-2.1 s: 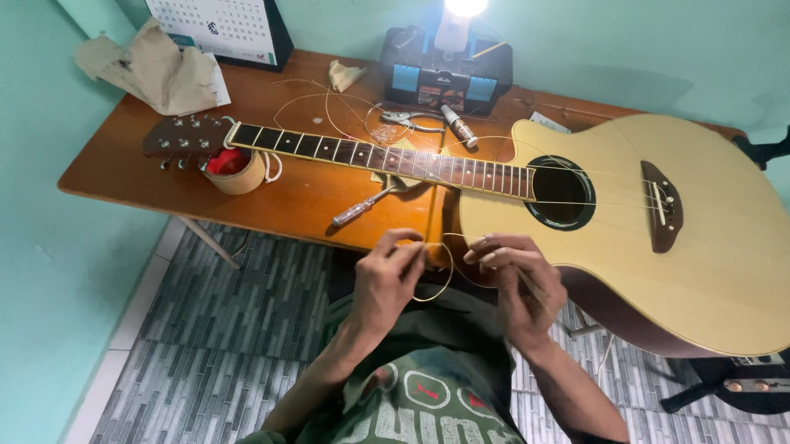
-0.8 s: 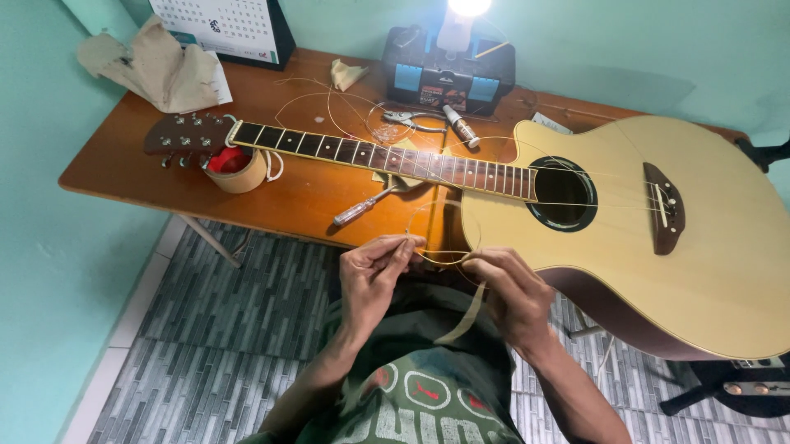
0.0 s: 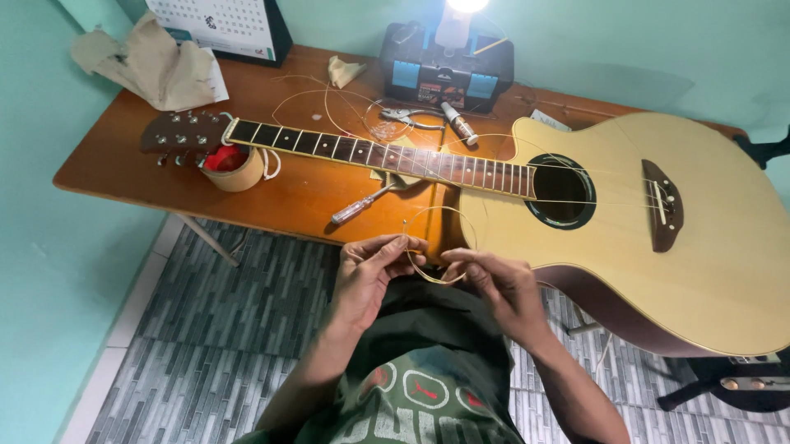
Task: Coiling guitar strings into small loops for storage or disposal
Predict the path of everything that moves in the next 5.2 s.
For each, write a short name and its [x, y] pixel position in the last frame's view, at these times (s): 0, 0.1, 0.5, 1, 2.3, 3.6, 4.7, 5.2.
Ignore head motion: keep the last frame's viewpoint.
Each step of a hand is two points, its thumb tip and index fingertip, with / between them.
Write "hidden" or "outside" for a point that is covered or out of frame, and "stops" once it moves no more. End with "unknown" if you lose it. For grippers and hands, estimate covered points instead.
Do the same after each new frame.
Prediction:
bronze guitar string: [441, 247] [442, 248] [394, 222] [411, 221] [447, 245] [388, 221] [425, 305] [420, 308]
left hand: [406, 237]/[416, 239] [409, 239]/[418, 241] [361, 221]/[370, 215] [385, 230]/[390, 223] [415, 244]/[424, 244] [358, 223]/[365, 214] [426, 271]/[432, 264] [432, 264]/[431, 273]
right hand: [463, 263]/[441, 250] [467, 265]/[445, 249] [467, 274]/[476, 232] [465, 275]/[447, 274] [465, 263]/[459, 260] [511, 246]/[559, 206] [461, 280]/[445, 283] [462, 270]/[444, 261]

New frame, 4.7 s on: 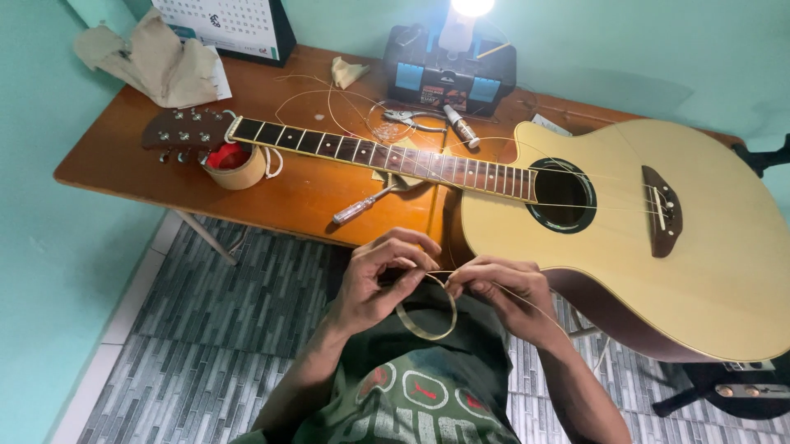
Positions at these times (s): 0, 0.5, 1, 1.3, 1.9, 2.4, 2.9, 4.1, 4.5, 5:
bronze guitar string: [427, 305] [422, 308] [434, 275] [436, 278] [440, 290] [436, 286] [441, 287] [435, 288] [438, 290] [433, 295]
left hand: [428, 270]/[434, 263] [435, 264]/[433, 273] [425, 262]/[423, 273] [426, 263]/[432, 261] [433, 272]/[439, 270] [426, 262]/[424, 279] [426, 260]/[428, 273] [426, 264]/[424, 277] [426, 265]/[428, 266] [429, 254]/[423, 276]
right hand: [463, 280]/[447, 283] [464, 270]/[446, 262] [451, 264]/[441, 235] [460, 269]/[438, 259] [488, 277]/[439, 268] [448, 260]/[455, 230] [473, 259]/[451, 255] [451, 248]/[436, 253] [464, 265]/[455, 231] [443, 266]/[457, 231]

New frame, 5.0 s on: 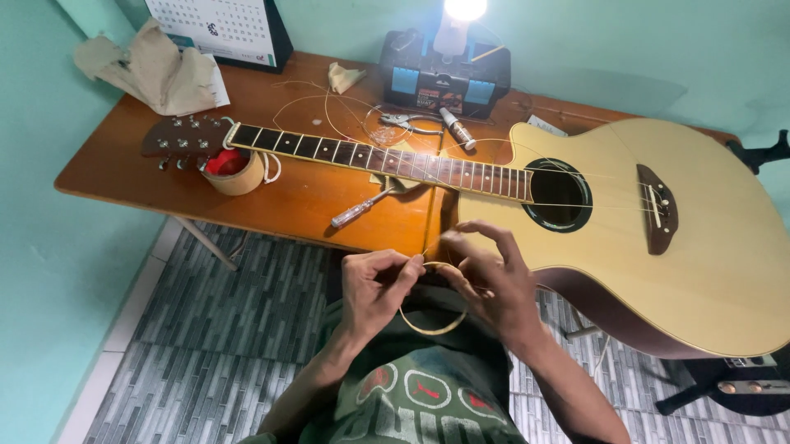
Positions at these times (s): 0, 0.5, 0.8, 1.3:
bronze guitar string: [432, 297] [430, 294] [434, 282] [444, 267]
left hand: [427, 256]/[422, 279] [425, 261]/[422, 279] [419, 258]/[419, 274] [416, 252]/[418, 258]
right hand: [442, 268]/[454, 233] [445, 283]/[429, 285] [480, 240]/[431, 242] [463, 269]/[463, 253]

